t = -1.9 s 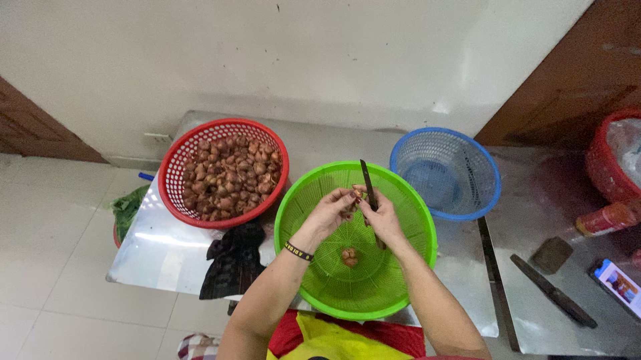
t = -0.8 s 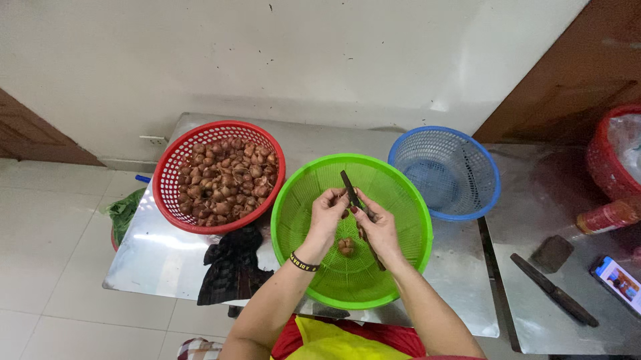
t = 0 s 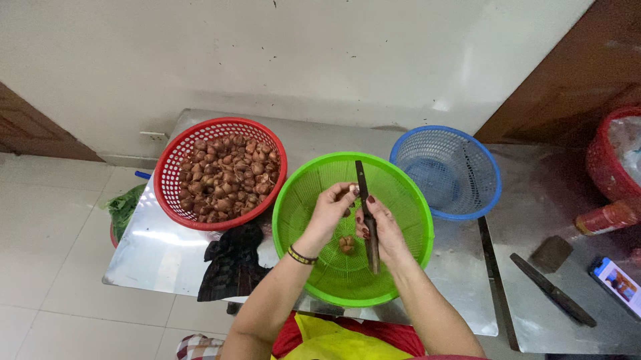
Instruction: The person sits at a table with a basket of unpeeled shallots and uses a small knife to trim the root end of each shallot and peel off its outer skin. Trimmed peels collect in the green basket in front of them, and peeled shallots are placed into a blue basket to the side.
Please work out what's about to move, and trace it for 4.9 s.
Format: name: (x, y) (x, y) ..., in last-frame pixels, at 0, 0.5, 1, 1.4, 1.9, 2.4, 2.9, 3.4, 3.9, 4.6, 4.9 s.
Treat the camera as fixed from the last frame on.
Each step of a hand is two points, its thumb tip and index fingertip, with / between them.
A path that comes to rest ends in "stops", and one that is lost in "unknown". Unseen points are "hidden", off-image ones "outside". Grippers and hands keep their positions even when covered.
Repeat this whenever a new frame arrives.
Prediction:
left hand: (354, 194)/(357, 191) (345, 194)/(349, 193) (348, 197)/(350, 203) (345, 196)/(350, 196) (348, 198)/(352, 197) (349, 199)/(354, 197) (352, 197)/(354, 193) (350, 197)/(355, 192) (347, 198)/(354, 191) (351, 198)/(350, 183) (349, 198)/(346, 179)
right hand: (371, 201)/(362, 206) (369, 210)/(364, 189) (364, 204)/(355, 198) (366, 205)/(355, 197) (368, 203)/(355, 199) (369, 204)/(356, 197) (368, 209)/(356, 198) (367, 209)/(357, 198) (373, 203)/(365, 193) (369, 208)/(361, 196) (365, 211)/(360, 195)

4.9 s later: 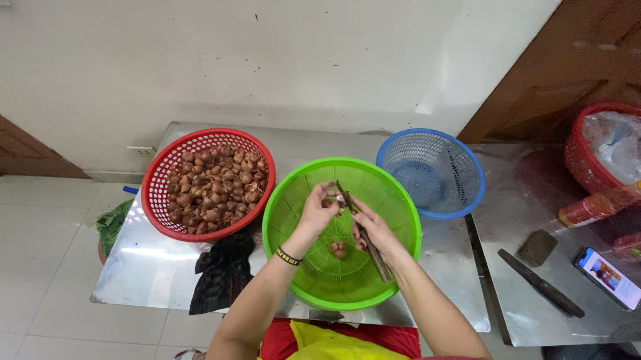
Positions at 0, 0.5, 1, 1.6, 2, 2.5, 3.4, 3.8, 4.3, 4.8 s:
long dark knife: (361, 228) (363, 228) (354, 228) (367, 222) (363, 229) (370, 230) (376, 220) (377, 230) (406, 203) (376, 236)
small shallot: (340, 200) (342, 199) (343, 197) (346, 196) (344, 203) (345, 203) (353, 196) (343, 198) (403, 182) (418, 180)
left hand: (339, 203)/(336, 184) (342, 196)/(342, 193) (339, 193)/(339, 195) (341, 193)/(348, 198) (344, 196)/(349, 206) (346, 202)/(347, 207) (352, 194)/(357, 201) (341, 189)/(343, 200) (353, 207)/(353, 202) (353, 218)/(356, 175)
right hand: (356, 215)/(350, 199) (360, 212)/(351, 199) (350, 214)/(352, 196) (368, 203)/(360, 209) (359, 213)/(353, 197) (366, 213)/(356, 199) (373, 200)/(367, 207) (370, 215)/(368, 199) (392, 179)/(392, 177) (370, 214)/(369, 231)

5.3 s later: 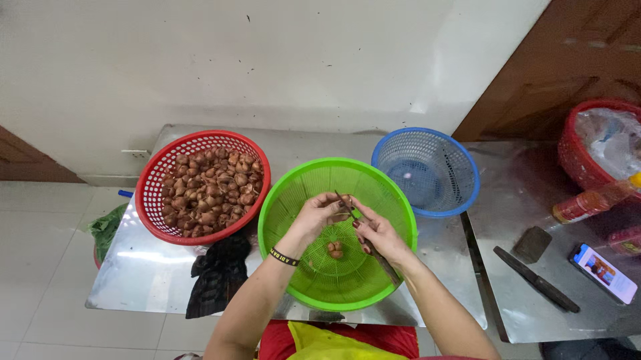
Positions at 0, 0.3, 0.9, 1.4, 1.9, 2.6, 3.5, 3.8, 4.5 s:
long dark knife: (366, 237) (362, 234) (363, 228) (363, 222) (355, 229) (363, 225) (364, 228) (365, 231) (361, 232)
right hand: (354, 226)/(350, 199) (349, 230)/(352, 199) (356, 218)/(354, 200) (364, 204)/(353, 199) (348, 220)/(349, 195) (360, 207)/(351, 197) (362, 208)/(349, 204) (361, 213)/(349, 205) (359, 215)/(349, 203)

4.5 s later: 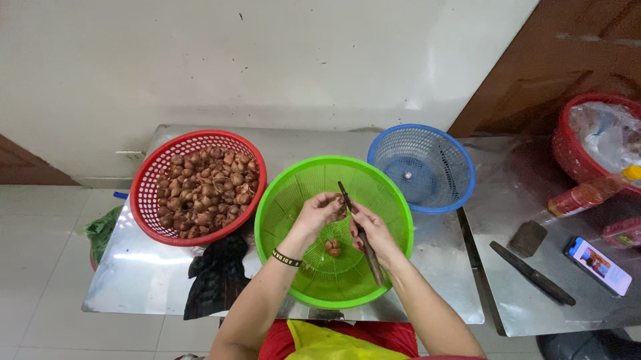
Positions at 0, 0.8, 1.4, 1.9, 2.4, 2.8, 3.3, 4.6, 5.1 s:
right hand: (356, 213)/(346, 201) (344, 225)/(346, 200) (361, 208)/(353, 199) (359, 210)/(356, 225) (366, 207)/(358, 211) (356, 217)/(346, 201) stops

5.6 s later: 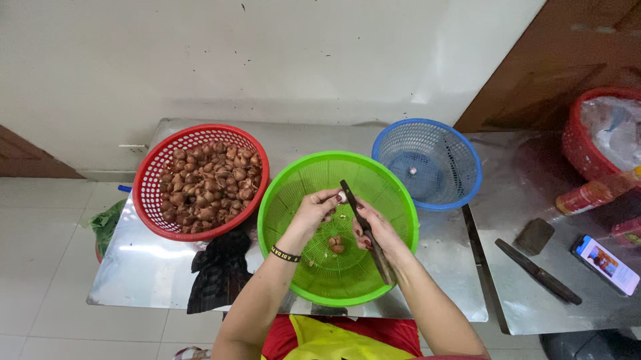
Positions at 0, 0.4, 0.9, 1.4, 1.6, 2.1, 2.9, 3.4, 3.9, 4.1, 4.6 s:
right hand: (360, 210)/(349, 196) (358, 209)/(351, 194) (360, 207)/(348, 197) (349, 219)/(349, 197) (344, 222)/(349, 197) (355, 214)/(352, 197) (358, 206)/(345, 196) (355, 212)/(346, 197) (357, 208)/(346, 203) (359, 207)/(348, 201) (348, 217)/(345, 196)

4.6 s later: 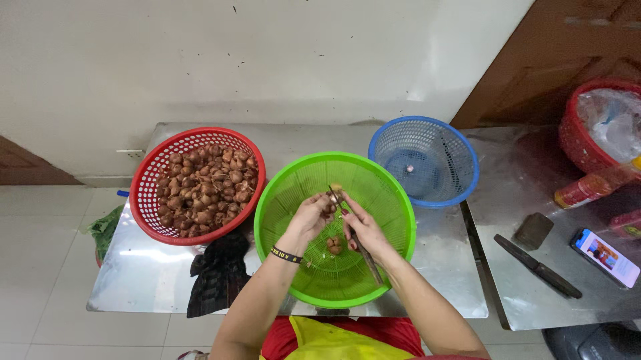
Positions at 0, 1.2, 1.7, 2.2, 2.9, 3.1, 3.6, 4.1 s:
long dark knife: (354, 232) (415, 175) (357, 228) (357, 229) (359, 226) (365, 223) (355, 226) (360, 222)
small shallot: (333, 197) (415, 158) (411, 159) stops
left hand: (330, 192)/(335, 193) (340, 204)/(343, 197) (337, 206)/(327, 181) (337, 207)/(317, 173) (339, 199)/(342, 192) (332, 197)/(337, 194) (333, 199)/(340, 199) (336, 202)/(339, 195)
right hand: (347, 216)/(344, 195) (404, 160)/(415, 151) (357, 212)/(344, 207) (351, 214)/(344, 198) (358, 210)/(345, 201) (364, 205)/(352, 197) (345, 221)/(346, 196) (357, 207)/(351, 194)

